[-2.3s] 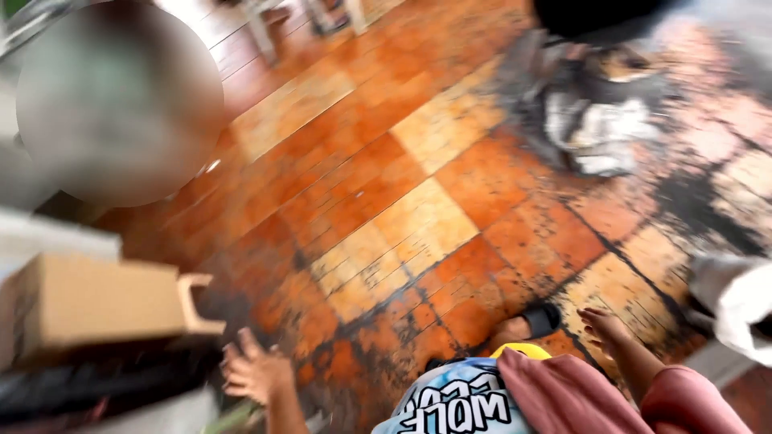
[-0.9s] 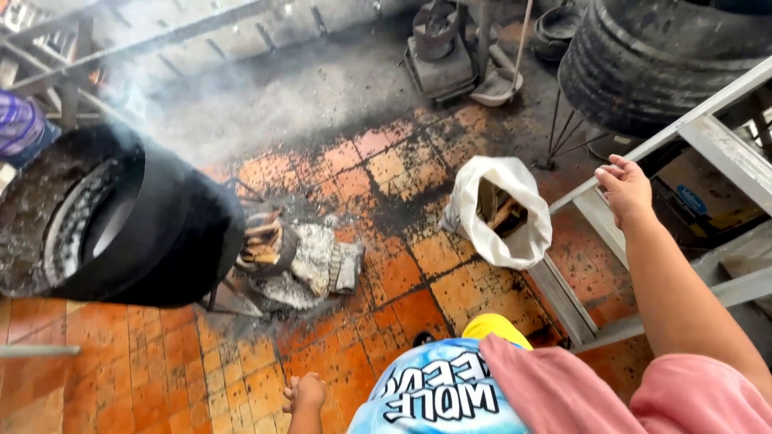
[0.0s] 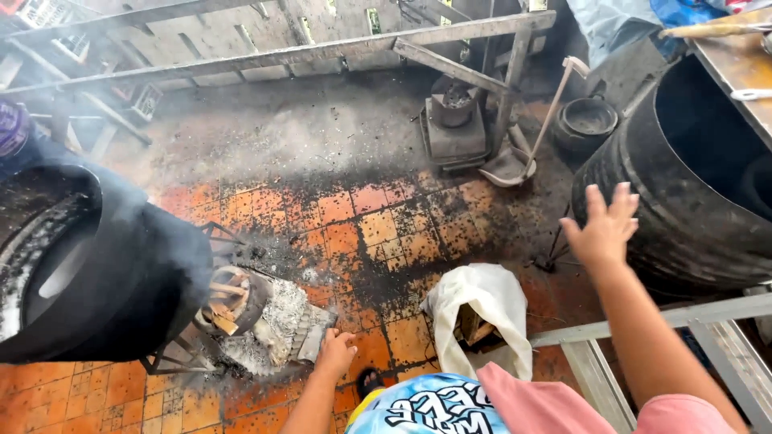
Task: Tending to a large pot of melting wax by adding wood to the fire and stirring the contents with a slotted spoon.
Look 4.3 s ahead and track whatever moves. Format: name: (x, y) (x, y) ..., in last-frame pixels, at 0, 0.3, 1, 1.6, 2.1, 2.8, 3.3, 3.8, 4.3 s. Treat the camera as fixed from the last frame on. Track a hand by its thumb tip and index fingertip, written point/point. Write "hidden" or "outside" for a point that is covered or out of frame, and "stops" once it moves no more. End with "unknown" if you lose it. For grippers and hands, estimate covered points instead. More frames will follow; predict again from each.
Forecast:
small matchbox: hidden hidden outside outside outside (566, 92) (404, 211) (339, 210) (257, 261)
wax-coated slotted spoon: (757, 94) (757, 94) (757, 94) (757, 94) (757, 94) (757, 94) outside outside (333, 337)
left hand: (352, 348)/(353, 341) (307, 332)/(308, 326) (349, 211)/(353, 209) (445, 73)/(442, 76) outside (563, 82)/(573, 80) outside (726, 130)/(713, 143) (364, 292)/(363, 286)
right hand: (563, 222)/(591, 188) (446, 229)/(460, 193) (495, 214)/(526, 193) (523, 148)/(554, 138) (546, 70)/(562, 71) (569, 76)/(604, 85) (407, 213)/(415, 222) (340, 207)/(342, 215) (253, 262)/(243, 268)

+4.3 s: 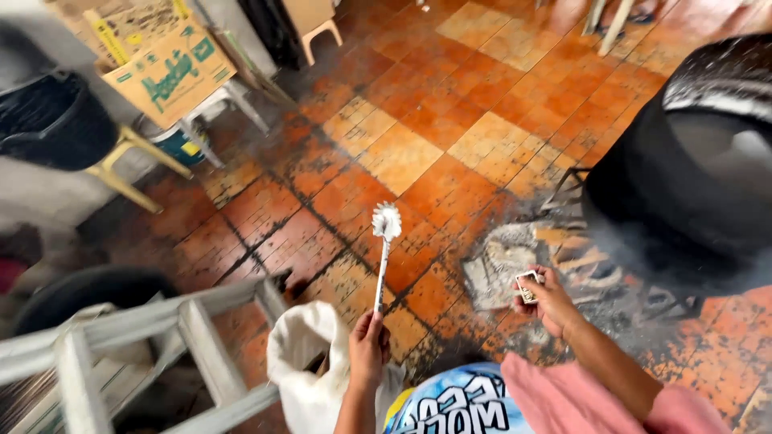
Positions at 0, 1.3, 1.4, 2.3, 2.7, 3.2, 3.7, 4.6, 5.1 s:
small matchbox: (528, 287) (567, 148) (583, 150) (585, 161) (556, 153) (562, 158) (548, 159) (524, 159) (544, 153)
wax-coated slotted spoon: (384, 263) (527, 25) (556, 15) (751, 113) (722, 147) (751, 109) (756, 52) (721, 95) (764, 83)
left hand: (378, 314)/(382, 320) (483, 40)/(486, 48) (513, 28)/(511, 36) (742, 91)/(741, 105) (723, 127)/(722, 139) (740, 83)/(735, 95) (744, 24)/(737, 36) (696, 70)/(698, 72) (731, 52)/(734, 64)
right hand: (522, 279)/(530, 270) (584, 128)/(579, 133) (608, 133)/(598, 134) (600, 146)/(600, 155) (569, 140)/(568, 149) (575, 143)/(575, 151) (559, 143)/(560, 151) (534, 143)/(536, 152) (557, 136)/(559, 147)

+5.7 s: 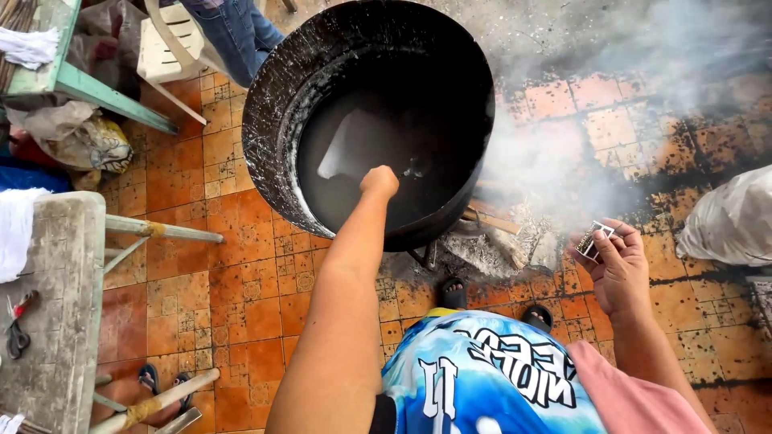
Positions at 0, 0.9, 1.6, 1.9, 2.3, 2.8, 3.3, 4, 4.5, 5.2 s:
small matchbox: (595, 241) (695, 270) (743, 306) (704, 298) (686, 313) (643, 288) (626, 244) (630, 241) (686, 249) (699, 250)
wax-coated slotted spoon: (405, 172) (475, 151) (503, 158) (495, 156) (386, 142) (359, 157) (384, 162) (406, 153) (489, 141) (507, 140)
left hand: (387, 187)/(391, 184) (432, 186)/(442, 178) (459, 206)/(472, 186) (454, 199)/(461, 185) (355, 185)/(361, 171) (333, 187)/(339, 178) (368, 180)/(372, 175) (372, 179)/(382, 172) (441, 177)/(458, 172) (453, 191)/(469, 172)
right hand: (599, 234)/(606, 225) (704, 264)/(705, 249) (752, 298)/(754, 285) (711, 292)/(716, 280) (695, 306)/(709, 300) (650, 281)/(664, 277) (629, 238)/(642, 232) (636, 236)/(647, 227) (692, 244)/(702, 232) (703, 245)/(711, 234)

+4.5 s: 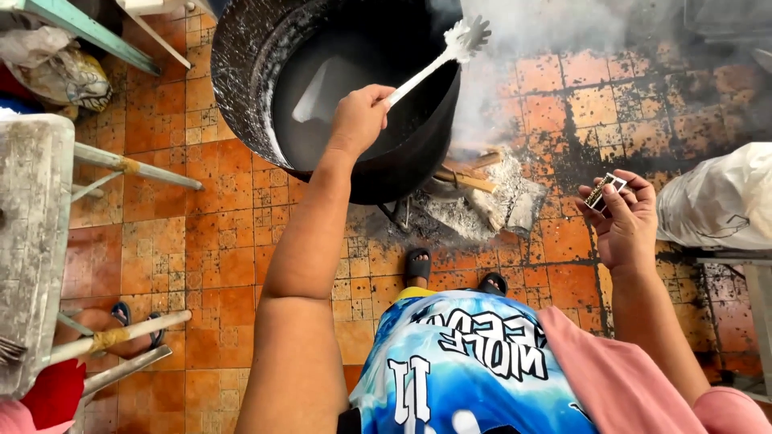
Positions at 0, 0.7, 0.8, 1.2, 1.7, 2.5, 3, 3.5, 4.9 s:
small matchbox: (604, 193) (615, 194) (610, 193) (574, 192) (557, 212) (575, 198) (581, 191) (568, 194) (585, 198)
wax-coated slotted spoon: (428, 70) (450, 74) (450, 75) (367, 85) (384, 121) (406, 73) (443, 84) (366, 85) (424, 85)
left hand: (381, 103)/(399, 101) (396, 122)/(412, 105) (396, 122)/(413, 105) (337, 114)/(349, 101) (351, 139)/(366, 132) (363, 108)/(379, 103) (393, 125)/(407, 112) (339, 109)/(347, 104) (385, 123)/(391, 115)
right hand: (609, 187)/(620, 177) (618, 189)/(628, 179) (612, 188)/(624, 177) (574, 189)/(588, 177) (559, 209)/(571, 199) (576, 196)/(585, 182) (581, 190)/(592, 175) (569, 192)/(580, 178) (586, 197)/(594, 181)

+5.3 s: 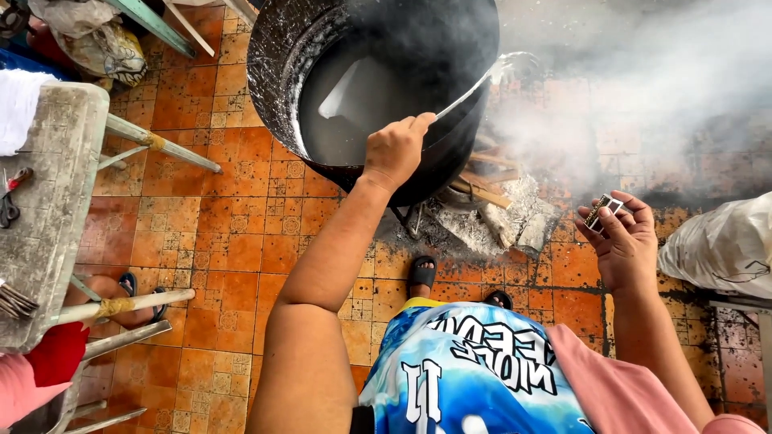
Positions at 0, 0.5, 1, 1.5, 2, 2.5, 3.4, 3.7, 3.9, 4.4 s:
small matchbox: (603, 213) (572, 204) (538, 198) (531, 193) (538, 197) (535, 200) (554, 200) (582, 216) (599, 222) (621, 236)
wax-coated slotted spoon: (470, 92) (341, 84) (344, 76) (347, 99) (347, 86) (351, 105) (356, 103) (368, 122) (385, 135) (448, 128)
left hand: (418, 128)/(430, 117) (331, 114)/(334, 104) (337, 100)/(338, 90) (340, 125)/(345, 127) (344, 111)/(346, 105) (346, 113)/(349, 114) (339, 122)/(346, 116) (356, 148)/(362, 139) (372, 162)/(377, 152) (426, 174)/(435, 155)
right hand: (604, 212)/(615, 197) (574, 201)/(587, 192) (538, 198)/(551, 185) (532, 192)/(543, 179) (539, 197)/(551, 184) (535, 200)/(547, 187) (556, 201)/(565, 185) (584, 216)/(592, 199) (601, 223)/(608, 205) (624, 237)/(630, 220)

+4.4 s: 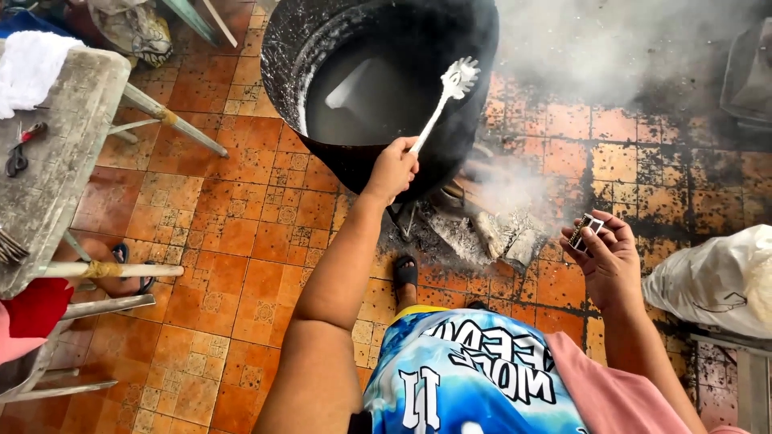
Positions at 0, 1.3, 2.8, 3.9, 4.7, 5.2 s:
small matchbox: (585, 233) (584, 241) (568, 231) (580, 241) (530, 210) (530, 196)
wax-coated slotted spoon: (435, 116) (396, 74) (423, 96) (467, 112) (388, 125) (381, 91)
left hand: (411, 156)/(422, 141) (377, 113)/(387, 108) (387, 114)/(400, 115) (431, 144)/(436, 135) (371, 138)/(377, 140) (354, 102)/(362, 102)
right hand: (587, 233)/(595, 218) (585, 240)/(597, 227) (567, 234)/(579, 216) (580, 247)/(593, 227) (534, 210)/(548, 203) (535, 195)/(545, 186)

